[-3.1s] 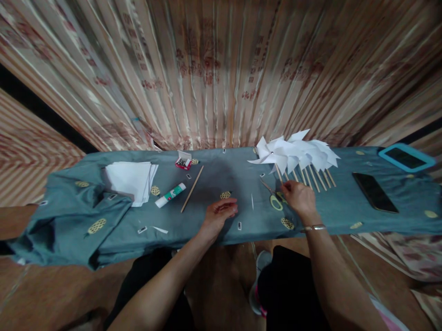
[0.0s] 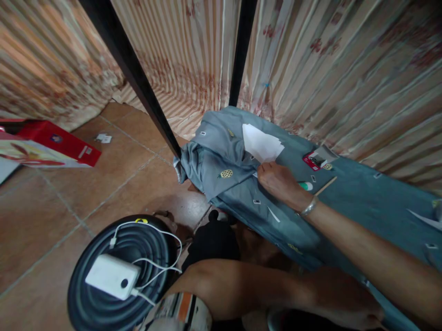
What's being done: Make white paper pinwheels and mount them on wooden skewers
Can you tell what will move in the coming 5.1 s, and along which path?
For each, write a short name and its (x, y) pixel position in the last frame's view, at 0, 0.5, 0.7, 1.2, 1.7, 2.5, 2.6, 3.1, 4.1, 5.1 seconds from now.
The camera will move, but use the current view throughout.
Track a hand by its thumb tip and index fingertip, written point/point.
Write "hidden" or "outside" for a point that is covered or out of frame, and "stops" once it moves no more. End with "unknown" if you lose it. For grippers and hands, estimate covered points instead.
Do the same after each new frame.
white square paper sheet: (261, 144) (261, 141) (261, 142) (274, 147) (389, 232) (391, 253) (382, 253) (372, 245) (366, 243) (367, 242)
left hand: (382, 327)/(360, 326) (374, 324)/(361, 321) (370, 322)/(358, 319) (366, 309)/(358, 310) (356, 266)/(362, 261) (355, 255)/(358, 251) (351, 251)/(362, 240) (342, 268)/(364, 259) (338, 281)/(350, 249) (336, 280)/(346, 248)
right hand: (265, 173)/(261, 175) (258, 173)/(257, 182) (261, 172)/(260, 180) (307, 170)/(302, 175) (422, 285)/(413, 273) (413, 293)/(400, 279) (405, 276)/(389, 267) (389, 256)/(379, 254) (389, 255)/(383, 256) (390, 256)/(387, 250)

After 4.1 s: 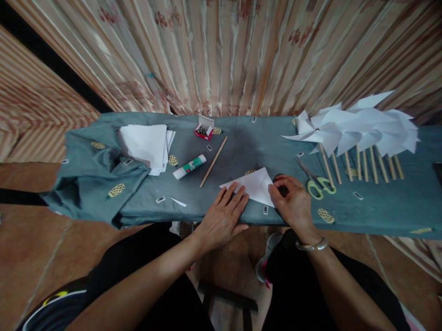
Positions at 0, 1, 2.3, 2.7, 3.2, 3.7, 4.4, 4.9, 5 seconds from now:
white square paper sheet: (253, 187) (254, 185) (259, 189) (259, 188) (277, 180) (261, 190) (253, 193) (248, 187) (247, 186)
left hand: (250, 229)/(249, 197) (249, 228)/(248, 197) (227, 215)/(228, 188) (232, 209)/(232, 180) (255, 216)/(281, 205) (245, 212)/(248, 211) (229, 202)/(233, 191) (252, 226)/(260, 203) (253, 226)/(259, 202)
right hand: (272, 185)/(272, 187) (272, 186)/(272, 181) (297, 209)/(291, 196) (277, 207)/(281, 198) (283, 213)/(276, 209) (284, 214)/(266, 198) (275, 200)/(271, 204) (266, 187)/(267, 190) (267, 186)/(268, 191)

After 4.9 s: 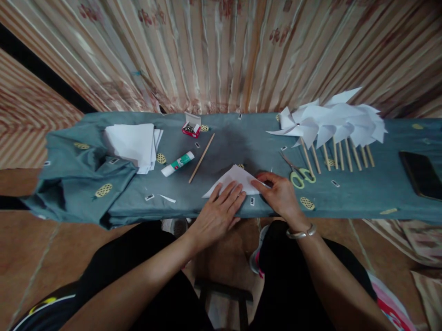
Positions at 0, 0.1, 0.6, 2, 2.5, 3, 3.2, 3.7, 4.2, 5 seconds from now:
white square paper sheet: (235, 181) (235, 180) (235, 180) (235, 181) (235, 181) (237, 184) (236, 184) (237, 184) (237, 183) (245, 193)
left hand: (240, 217)/(247, 196) (241, 218)/(246, 194) (242, 220)/(244, 194) (242, 222)/(243, 196) (241, 223)/(243, 195) (222, 220)/(228, 197) (208, 222)/(214, 198) (202, 226)/(206, 202) (212, 213)/(208, 188) (228, 197)/(221, 180)
right hand: (252, 180)/(254, 183) (252, 179)/(254, 184) (253, 179)/(254, 183) (248, 184)/(252, 181) (246, 190)/(253, 176) (262, 191)/(266, 177) (265, 191)/(266, 179) (276, 192)/(269, 181) (261, 192)/(262, 181) (274, 187)/(268, 186)

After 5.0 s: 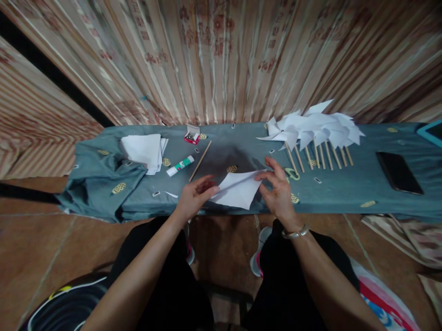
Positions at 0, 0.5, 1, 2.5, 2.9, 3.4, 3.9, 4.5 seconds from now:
white square paper sheet: (237, 189) (247, 183) (242, 175) (218, 151) (219, 151) (226, 153) stops
scissors with light green handles: (290, 172) (290, 172) (290, 172) (263, 179) (255, 190) stops
left hand: (220, 189)/(216, 178) (232, 182)/(231, 186) (228, 171)/(227, 176) (206, 155)/(204, 158) (208, 156)/(206, 159) (214, 158)/(211, 162) stops
right hand: (259, 182)/(255, 181) (268, 173)/(264, 171) (244, 173)/(244, 172) (263, 186)/(257, 180) (253, 198)/(245, 191) stops

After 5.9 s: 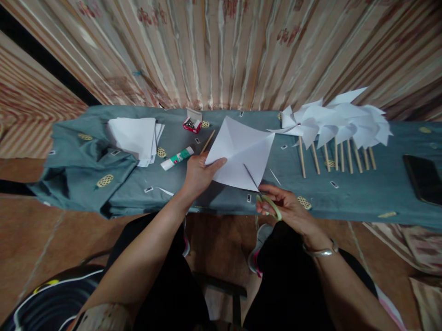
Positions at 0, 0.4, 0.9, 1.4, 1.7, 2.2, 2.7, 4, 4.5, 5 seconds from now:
white square paper sheet: (240, 153) (240, 153) (243, 156) (243, 156) (243, 155) (246, 158) (246, 159) (235, 152) (251, 187) (262, 178)
scissors with light green handles: (261, 194) (261, 194) (262, 195) (262, 195) (261, 195) (263, 195) (262, 195) (271, 203) (314, 173) (306, 167)
left hand: (225, 160)/(221, 163) (225, 160)/(220, 165) (227, 163)/(222, 167) (227, 163)/(222, 168) (227, 163)/(222, 167) (230, 165)/(224, 172) (229, 166)/(224, 172) (223, 160)/(218, 163) (236, 185)/(230, 188) unknown
right hand: (259, 206)/(253, 192) (258, 206)/(254, 192) (258, 205)/(255, 195) (257, 206)/(254, 195) (259, 205)/(255, 196) (257, 205)/(252, 196) (256, 208)/(254, 199) (274, 221)/(261, 208) (288, 185)/(297, 166) (284, 176)/(291, 166)

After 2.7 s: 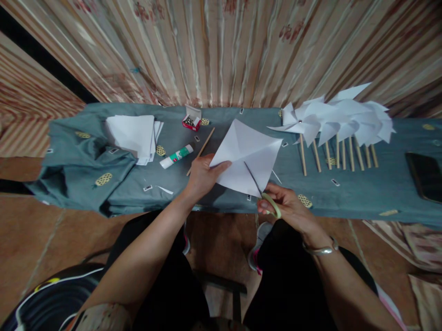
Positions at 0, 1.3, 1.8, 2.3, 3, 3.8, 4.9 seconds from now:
white square paper sheet: (246, 156) (235, 149) (251, 185) (262, 176) (251, 156) (237, 143) (225, 131)
scissors with light green handles: (262, 193) (272, 201) (315, 171) (307, 164) (291, 156) (269, 167) (239, 201)
left hand: (229, 164)/(224, 170) (223, 157)/(217, 161) (236, 183)/(230, 186) unknown
right hand: (256, 206)/(254, 197) (274, 219)/(261, 206) (289, 183)/(298, 164) (285, 173)/(292, 164) (268, 162)/(279, 154) (253, 176)/(257, 167) (228, 210)/(229, 204)

